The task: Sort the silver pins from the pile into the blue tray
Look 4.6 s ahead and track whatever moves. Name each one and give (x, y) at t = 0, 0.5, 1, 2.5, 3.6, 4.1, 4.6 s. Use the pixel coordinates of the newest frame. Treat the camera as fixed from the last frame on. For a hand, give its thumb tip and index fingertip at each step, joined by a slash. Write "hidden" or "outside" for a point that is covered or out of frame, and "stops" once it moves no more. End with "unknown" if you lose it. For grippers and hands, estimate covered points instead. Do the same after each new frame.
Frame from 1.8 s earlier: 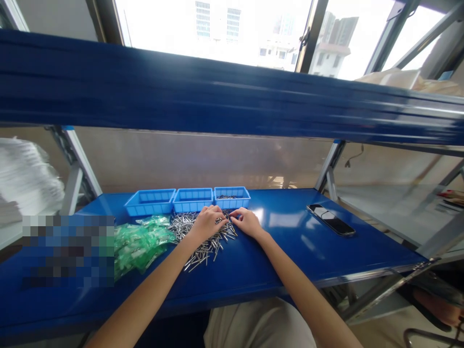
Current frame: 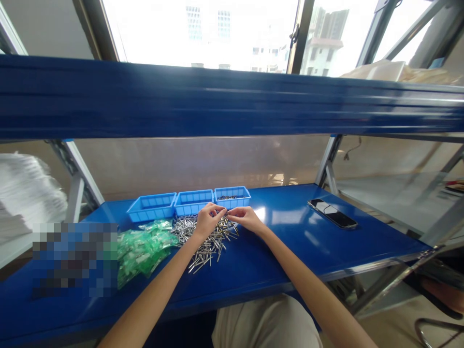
left hand: (226, 209)/(225, 210) (229, 215)/(226, 217) (220, 206)/(221, 209) (231, 225)/(230, 221) (227, 213)/(226, 216) (226, 210)/(224, 214) (226, 211)/(224, 213)
right hand: (228, 217)/(226, 216) (234, 206)/(232, 207) (236, 205)/(233, 205) (233, 217)/(232, 213) (230, 216)/(229, 212) (231, 212)/(230, 211) (230, 214)/(229, 215)

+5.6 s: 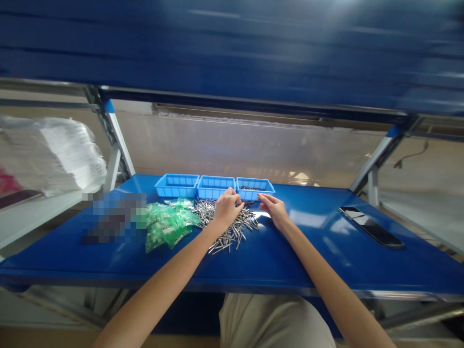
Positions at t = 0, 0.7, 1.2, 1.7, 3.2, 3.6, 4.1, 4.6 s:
left hand: (243, 203)/(240, 206) (253, 209)/(251, 209) (254, 222)/(254, 221) (250, 209)/(248, 210) (248, 197)/(248, 196) (250, 200)/(247, 200) (248, 200)/(244, 201) (247, 197)/(244, 198)
right hand: (259, 195)/(257, 195) (259, 197)/(256, 194) (256, 203)/(253, 201) (254, 204)/(251, 207) (249, 205)/(247, 204) (255, 199)/(251, 197) stops

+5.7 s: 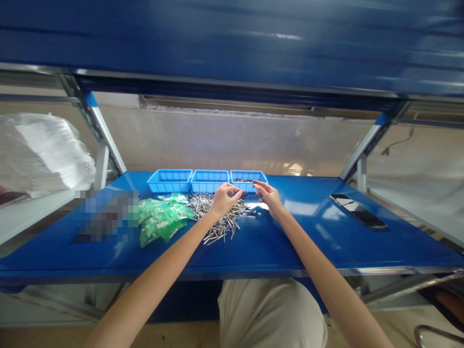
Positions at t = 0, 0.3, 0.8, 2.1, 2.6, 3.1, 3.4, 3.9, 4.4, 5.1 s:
silver metal pin: hidden hidden (242, 195) (248, 194) (246, 178) hidden hidden hidden hidden hidden
left hand: (242, 191)/(242, 192) (250, 213)/(247, 211) (241, 195)/(240, 196) (246, 197)/(245, 201) (234, 189)/(234, 197) (245, 205)/(243, 203) (242, 205)/(239, 204) (241, 203)/(240, 202) (241, 201)/(240, 201) (243, 197)/(241, 199)
right hand: (255, 185)/(252, 182) (251, 189)/(249, 189) (245, 196)/(243, 197) (252, 188)/(249, 189) (255, 184)/(251, 179) (243, 205)/(243, 197) (244, 207)/(243, 201) (244, 205)/(244, 204) (247, 199)/(246, 199) (244, 196)/(242, 194)

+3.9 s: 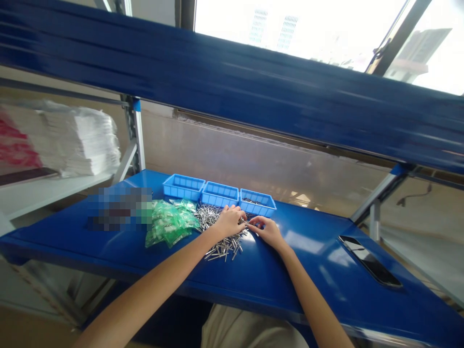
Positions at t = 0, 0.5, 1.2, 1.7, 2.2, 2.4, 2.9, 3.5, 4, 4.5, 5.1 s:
silver metal pin: (246, 222) (248, 219) (249, 216) (251, 215) (251, 214) (251, 212) hidden hidden hidden hidden hidden
left hand: (246, 223)/(245, 221) (247, 221)/(245, 220) (249, 218)/(247, 219) (250, 214)/(247, 214) (245, 212)/(246, 209) (242, 208)/(244, 201) (243, 211)/(244, 204) (246, 215)/(244, 215) (253, 222)/(251, 221) (248, 217)/(248, 218) (249, 221)/(252, 218)
right hand: (249, 226)/(249, 224) (253, 221)/(251, 220) (251, 217)/(249, 215) (253, 216)/(251, 216) (258, 211)/(255, 213) (260, 211)/(258, 215) (258, 211)/(256, 207) (255, 221)/(254, 222) (255, 215)/(253, 214) (251, 219)/(250, 218) (249, 225)/(249, 224)

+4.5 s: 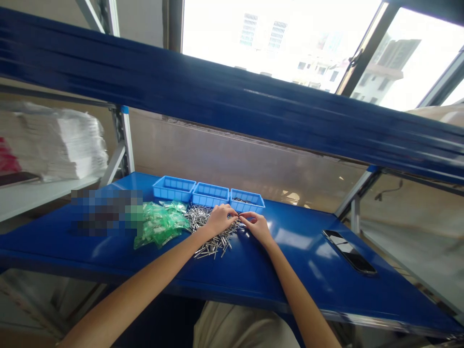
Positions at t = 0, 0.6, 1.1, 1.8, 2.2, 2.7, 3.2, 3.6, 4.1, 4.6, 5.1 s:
silver metal pin: (239, 216) (239, 220) (240, 220) (241, 216) (239, 214) (243, 214) (241, 215) (247, 202) hidden hidden hidden
left hand: (238, 217)/(238, 218) (238, 220)/(241, 217) (239, 227)/(241, 223) (243, 220)/(242, 220) (243, 218)/(239, 219) (243, 214)/(237, 215) (238, 218)/(236, 215) (227, 210)/(229, 209) (236, 220)/(230, 215) (233, 217)/(231, 218) (232, 214)/(233, 215)
right hand: (241, 218)/(240, 217) (240, 224)/(239, 223) (243, 223)/(242, 221) (243, 215)/(241, 214) (243, 213)/(240, 215) (245, 212)/(243, 214) (246, 212)/(244, 213) (254, 204)/(252, 199) (239, 232)/(240, 216) (240, 222)/(241, 221) (247, 213)/(246, 209)

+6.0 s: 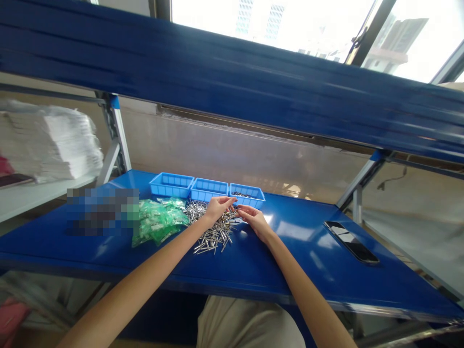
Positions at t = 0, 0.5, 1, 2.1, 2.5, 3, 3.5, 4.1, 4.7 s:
left hand: (237, 198)/(238, 202) (242, 209)/(240, 205) (239, 205)/(237, 198) (231, 198)/(231, 200) (231, 198)/(232, 198) (232, 205)/(235, 203) (230, 203)/(235, 204) (239, 210)/(238, 206) (237, 204)/(236, 205)
right hand: (239, 211)/(236, 206) (242, 206)/(237, 205) (242, 208)/(239, 208) (247, 205)/(245, 205) (247, 204)/(246, 198) (243, 216)/(243, 215) (242, 215)/(243, 213) (246, 205)/(245, 202) (242, 209)/(239, 209)

